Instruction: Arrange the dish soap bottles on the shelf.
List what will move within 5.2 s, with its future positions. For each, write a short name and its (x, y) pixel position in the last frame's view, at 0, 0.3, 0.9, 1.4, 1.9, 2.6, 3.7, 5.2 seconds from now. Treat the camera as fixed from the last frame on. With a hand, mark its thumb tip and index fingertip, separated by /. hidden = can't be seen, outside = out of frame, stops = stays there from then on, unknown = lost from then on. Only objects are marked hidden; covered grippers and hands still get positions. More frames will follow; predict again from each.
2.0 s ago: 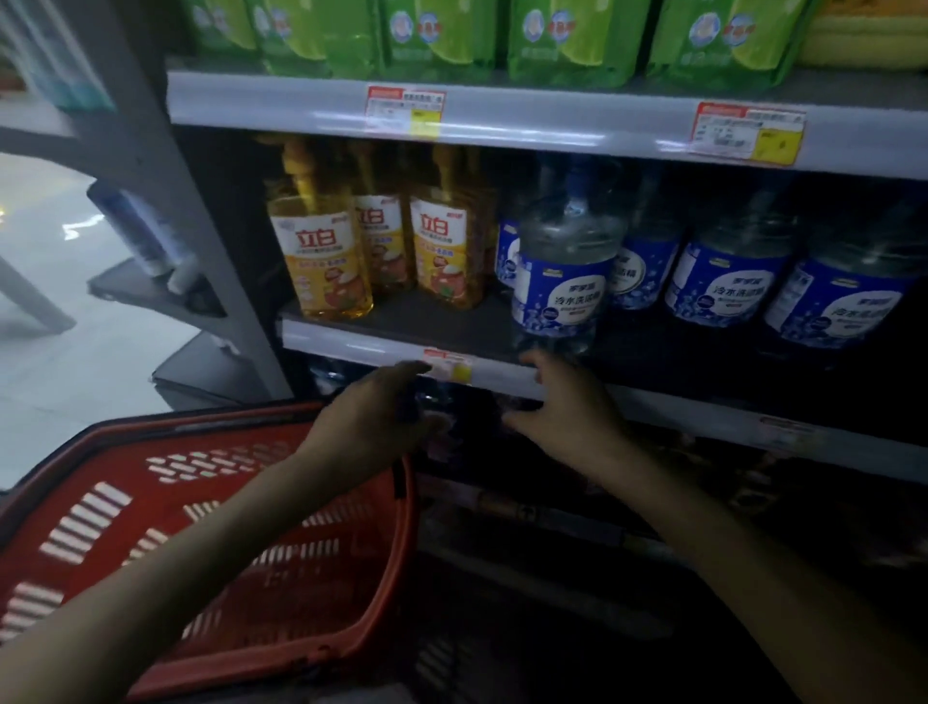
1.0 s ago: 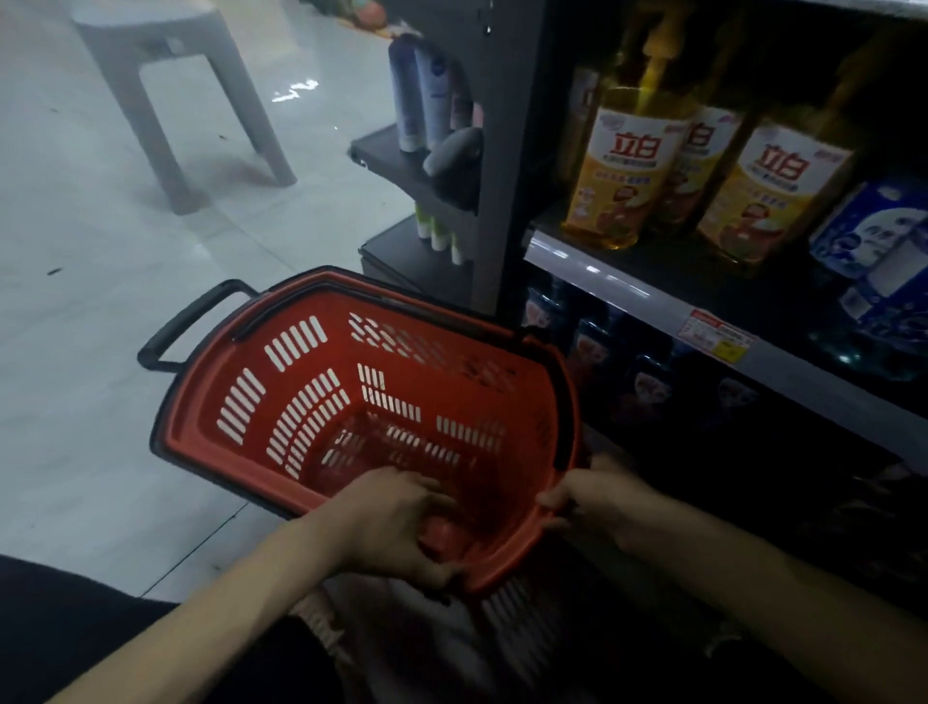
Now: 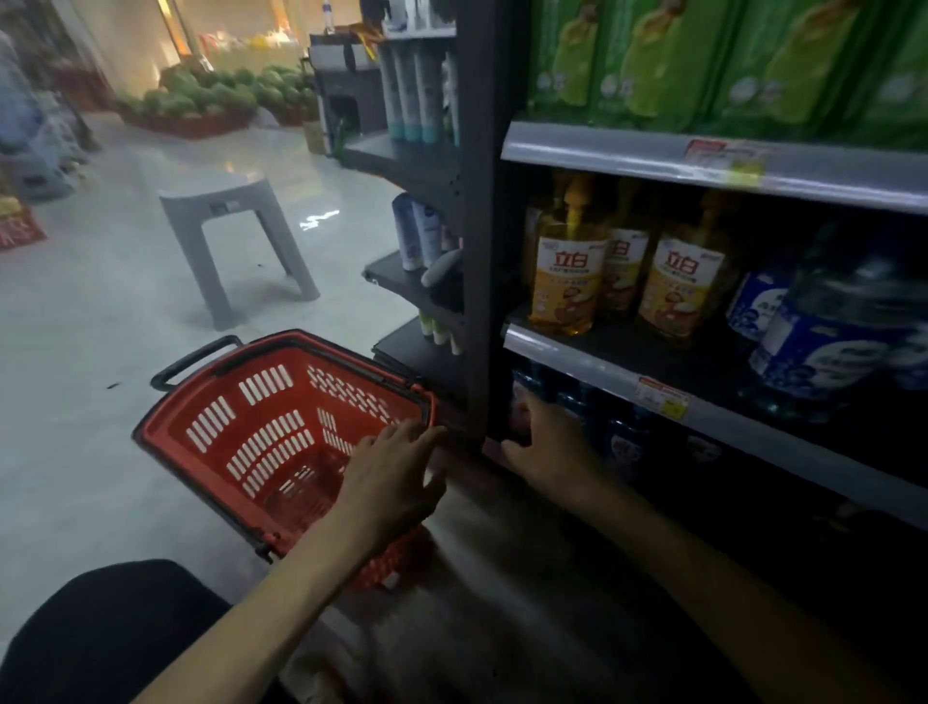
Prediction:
yellow dish soap pump bottle: (568, 271) (568, 271) (572, 266) (570, 269) (600, 290) (570, 271) (547, 261) (532, 254)
left hand: (446, 470)/(447, 427) (546, 370)/(542, 334) (570, 291)/(543, 273) (572, 283)/(556, 264) (543, 298)/(566, 285) (549, 285)/(548, 279) (531, 296)/(534, 287) (582, 295)/(592, 274)
right hand: (500, 440)/(509, 404) (572, 356)/(587, 336) (581, 309)/(603, 284) (549, 302)/(596, 268) (575, 317)/(609, 288) (551, 291)/(595, 264) (546, 295)/(566, 276) (604, 322)/(632, 277)

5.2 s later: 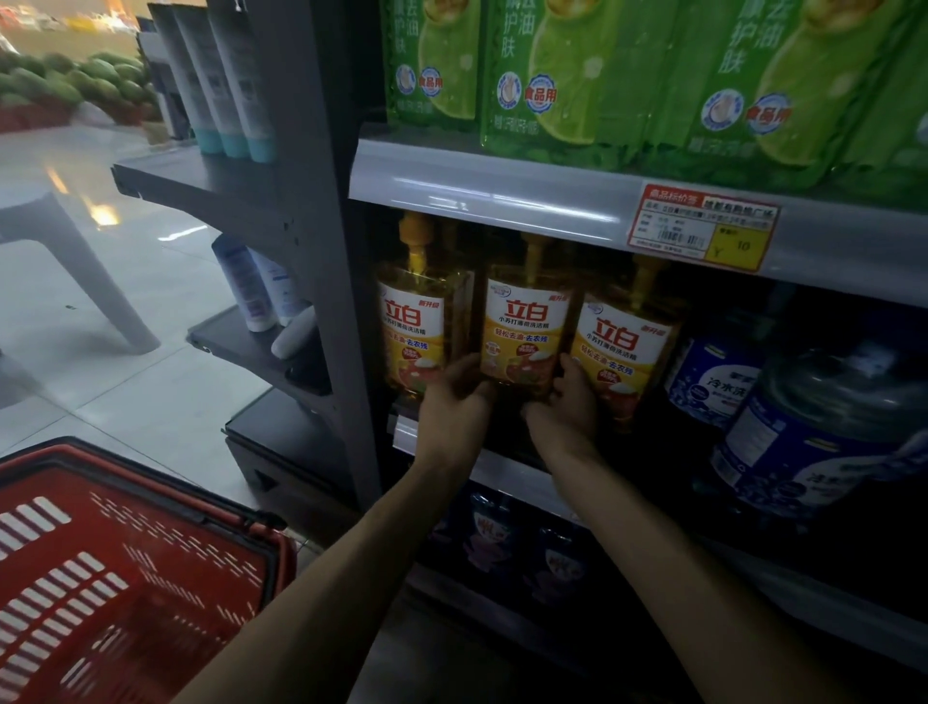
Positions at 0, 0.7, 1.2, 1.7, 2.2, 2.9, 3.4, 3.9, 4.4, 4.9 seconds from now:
left hand: (490, 386)/(501, 357) (516, 365)/(511, 337) (508, 365)/(508, 336) (516, 367)/(511, 337) (515, 371)/(513, 344) (571, 387)/(564, 360) (620, 382)/(601, 343) (624, 386)/(605, 347) (589, 383)/(580, 354) (579, 380)/(563, 369)
right hand: (521, 410)/(549, 348) (511, 385)/(556, 333) (517, 405)/(547, 343) (513, 417)/(544, 341) (512, 424)/(548, 343) (604, 440)/(612, 408) (616, 442)/(646, 380) (622, 427)/(628, 377) (622, 393)/(633, 362) (611, 401)/(622, 386)

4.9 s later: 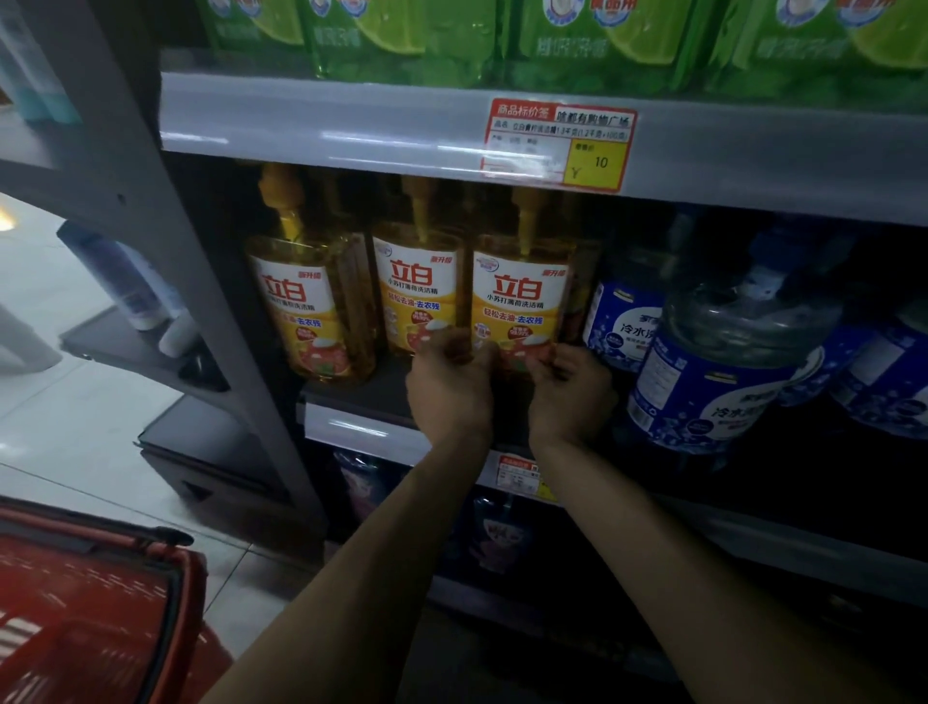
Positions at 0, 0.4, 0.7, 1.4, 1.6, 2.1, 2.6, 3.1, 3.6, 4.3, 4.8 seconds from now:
left hand: (491, 342)/(476, 333) (490, 342)/(472, 331) (390, 330)/(382, 324) (319, 335)/(307, 312) (319, 339)/(308, 314) (330, 355)/(318, 318) (311, 349)/(310, 319) (305, 367)/(312, 343) (378, 319)/(392, 304) (416, 333)/(416, 315) (479, 343)/(471, 314)
right hand: (528, 360)/(539, 344) (514, 355)/(537, 344) (471, 366)/(487, 318) (336, 362)/(339, 335) (335, 364)/(339, 332) (345, 318)/(334, 322) (333, 371)/(353, 325) (355, 378)/(360, 330) (423, 344)/(445, 299) (458, 363)/(460, 326) (509, 350)/(544, 339)

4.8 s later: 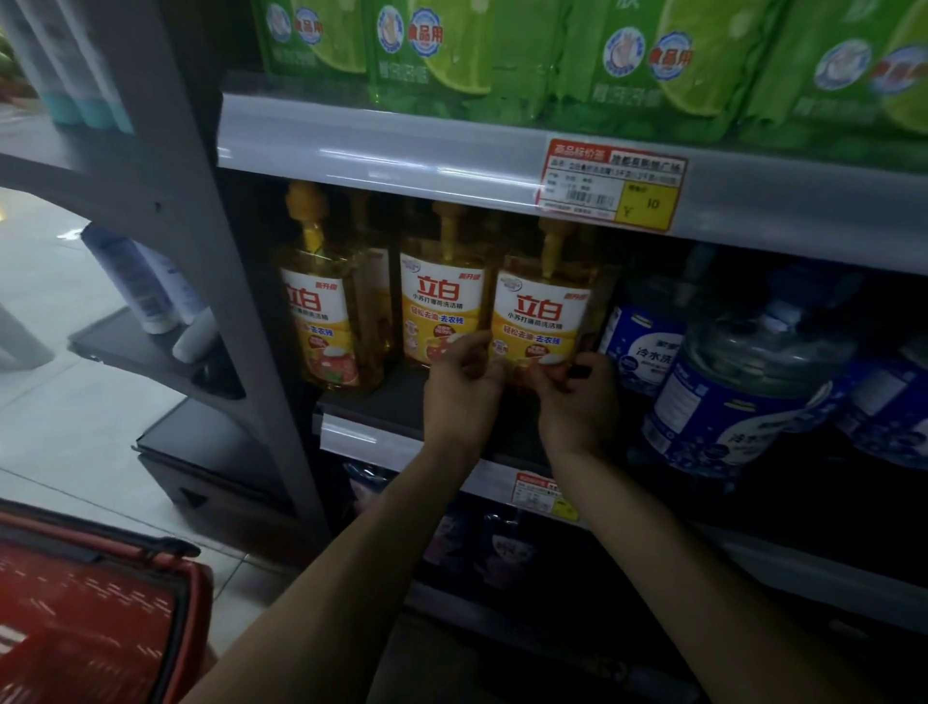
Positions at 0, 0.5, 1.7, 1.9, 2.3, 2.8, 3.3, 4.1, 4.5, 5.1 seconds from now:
clear pump bottle with blue label: (732, 392) (732, 392) (693, 386) (691, 382) (697, 384) (664, 388) (578, 373) (669, 372) (672, 375) (674, 379)
left hand: (500, 360)/(493, 331) (509, 362)/(499, 332) (719, 483)/(678, 361) (746, 456)/(675, 353) (764, 459)/(675, 359) (712, 461)/(638, 367) (594, 442)/(547, 345) (669, 429)/(647, 357) (673, 428)/(644, 384) (671, 426)/(647, 381)
right hand: (528, 368)/(563, 358) (534, 366)/(564, 356) (748, 481)/(795, 400) (723, 475)/(762, 394) (705, 479)/(765, 379) (650, 483)/(723, 388) (556, 449)/(649, 368) (640, 456)/(734, 383) (658, 478)/(712, 404) (655, 470)/(713, 403)

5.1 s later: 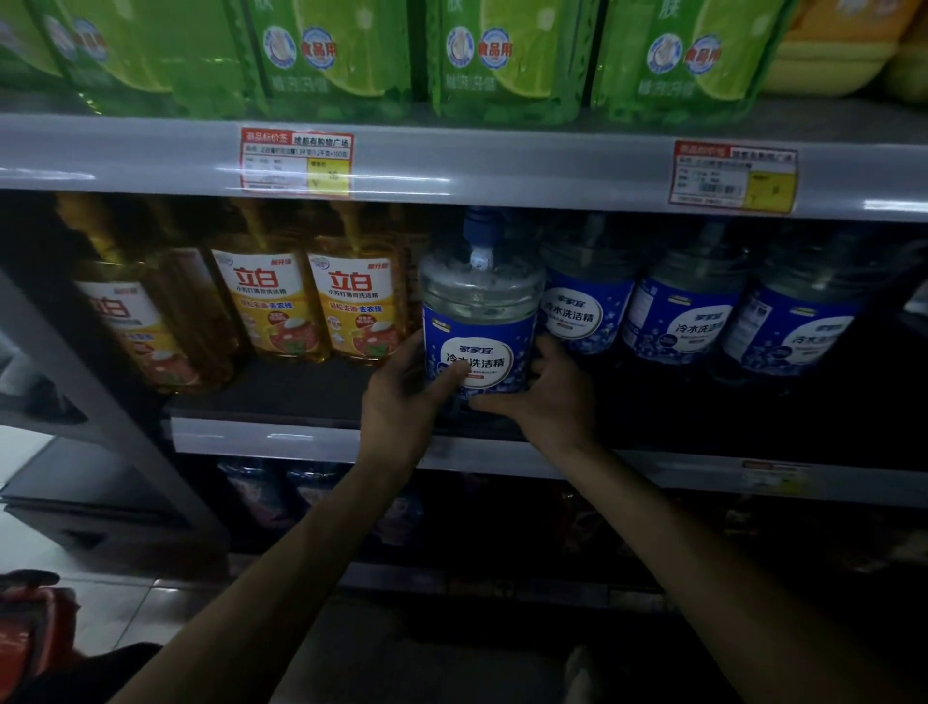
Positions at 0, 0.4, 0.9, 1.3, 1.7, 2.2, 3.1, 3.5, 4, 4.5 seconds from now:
clear pump bottle with blue label: (583, 296) (583, 296) (583, 296) (583, 296) (583, 296) (592, 299) (592, 298) (628, 314) (750, 347) (778, 349)
left hand: (463, 364)/(448, 329) (488, 378)/(446, 335) (473, 380)/(441, 348) (596, 396)/(558, 358) (666, 372)/(578, 310) (613, 320)/(558, 298) (606, 308)/(568, 297) (615, 342)/(612, 322) (778, 404)/(732, 361) (761, 412)/(742, 369)
right hand: (463, 404)/(511, 339) (483, 412)/(507, 347) (497, 413)/(523, 353) (593, 414)/(619, 356) (623, 385)/(639, 324) (596, 353)/(625, 310) (566, 327)/(611, 311) (597, 356)/(637, 323) (730, 413)/(745, 337) (755, 410)/(778, 348)

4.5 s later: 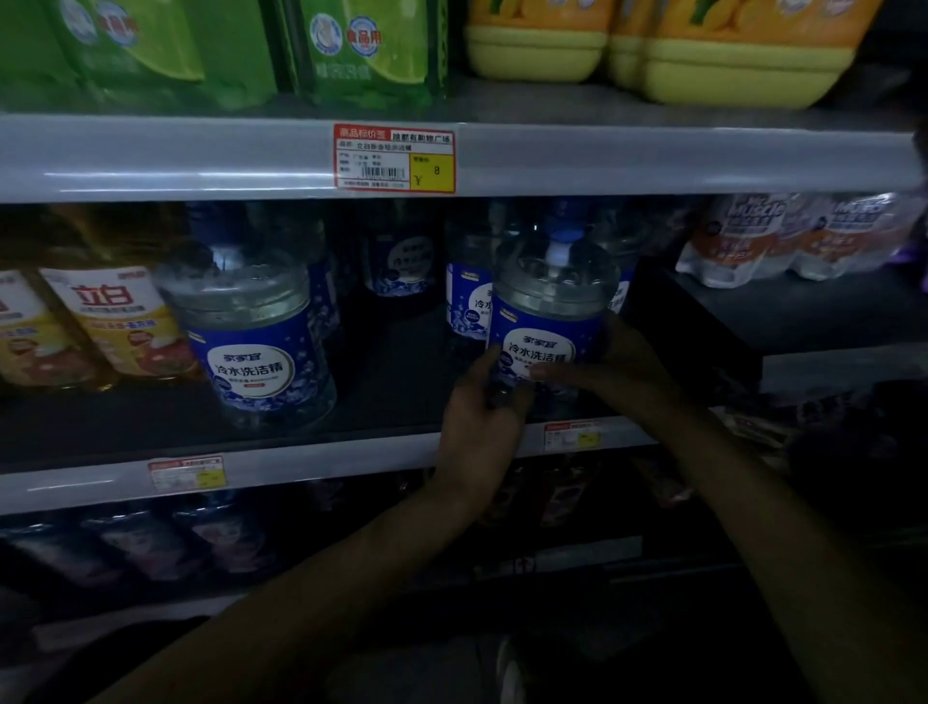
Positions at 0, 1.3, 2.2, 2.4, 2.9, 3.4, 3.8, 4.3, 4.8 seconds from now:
left hand: (529, 380)/(518, 341) (390, 301)/(370, 286) (375, 284)/(406, 295) (374, 280)/(399, 291) (422, 328)/(398, 291) (431, 332)/(400, 292) (434, 337)/(394, 291) (451, 369)/(430, 304) (522, 371)/(500, 322)
right hand: (530, 378)/(557, 317) (395, 308)/(418, 284) (407, 301)/(397, 298) (404, 329)/(413, 296) (415, 397)/(401, 341) (447, 418)/(436, 364) (452, 419)/(441, 365) (478, 408)/(474, 365) (539, 387)/(574, 346)

